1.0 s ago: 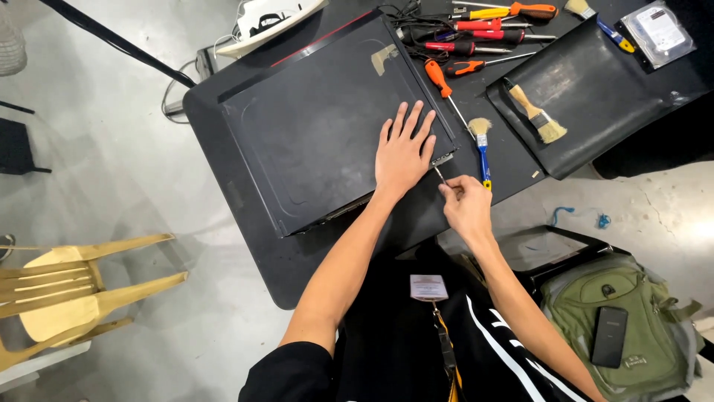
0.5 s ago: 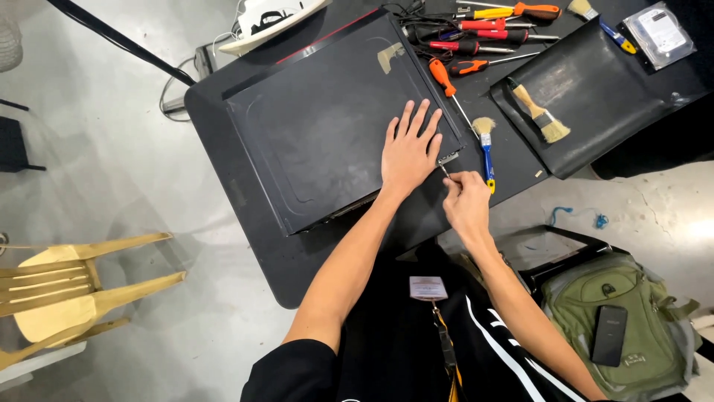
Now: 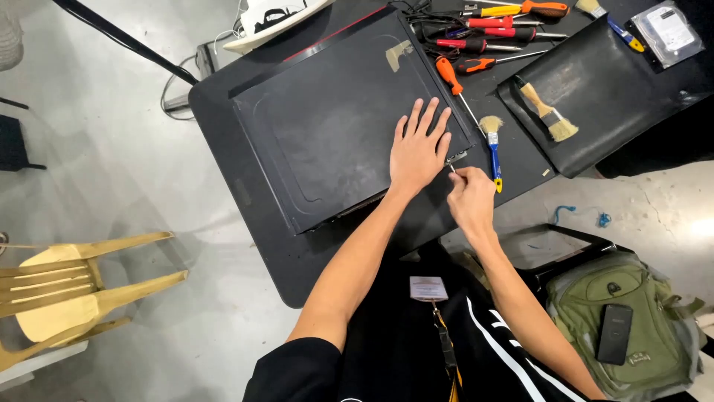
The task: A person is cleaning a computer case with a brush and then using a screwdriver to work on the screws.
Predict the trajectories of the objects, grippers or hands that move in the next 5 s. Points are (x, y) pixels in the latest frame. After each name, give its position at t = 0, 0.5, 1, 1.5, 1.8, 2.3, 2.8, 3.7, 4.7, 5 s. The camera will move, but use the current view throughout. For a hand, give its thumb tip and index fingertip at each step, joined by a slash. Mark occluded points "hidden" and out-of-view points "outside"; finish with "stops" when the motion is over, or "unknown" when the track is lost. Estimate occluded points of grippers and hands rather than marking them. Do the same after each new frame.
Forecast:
long screwdriver with black and orange handle: (454, 172) (451, 166) (450, 166) (478, 228) (477, 231) (477, 229) (484, 219) (485, 223) (481, 229) (478, 228)
left hand: (449, 136)/(448, 109) (448, 135)/(448, 109) (449, 133)/(449, 107) (442, 153)/(461, 136) (442, 153)/(462, 136) (445, 173)/(459, 163) (451, 171)/(449, 166) (451, 169)/(456, 138) (449, 172)/(456, 138) (445, 171)/(455, 139)
right hand: (456, 173)/(455, 174) (454, 167)/(452, 170) (451, 168)/(453, 169) (449, 163)/(449, 171) (443, 166)/(446, 166) (462, 156)/(460, 158) (499, 265)/(496, 249) (503, 261)/(509, 249) (509, 244)/(500, 285) (499, 276)/(503, 261)

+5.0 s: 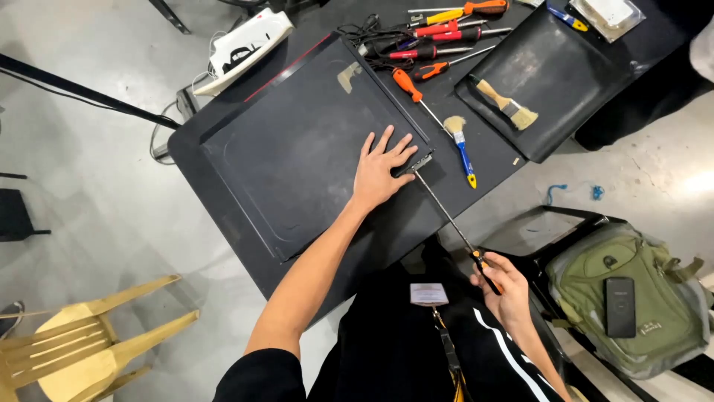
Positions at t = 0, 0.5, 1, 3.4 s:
long screwdriver with black and orange handle: (456, 228) (466, 223) (470, 215) hidden
left hand: (415, 178)/(417, 147) (405, 174)/(417, 146) (402, 178)/(417, 147) (469, 266)/(396, 159)
right hand: (483, 271)/(485, 256) (507, 261)/(508, 257) (519, 246)/(510, 259) unknown

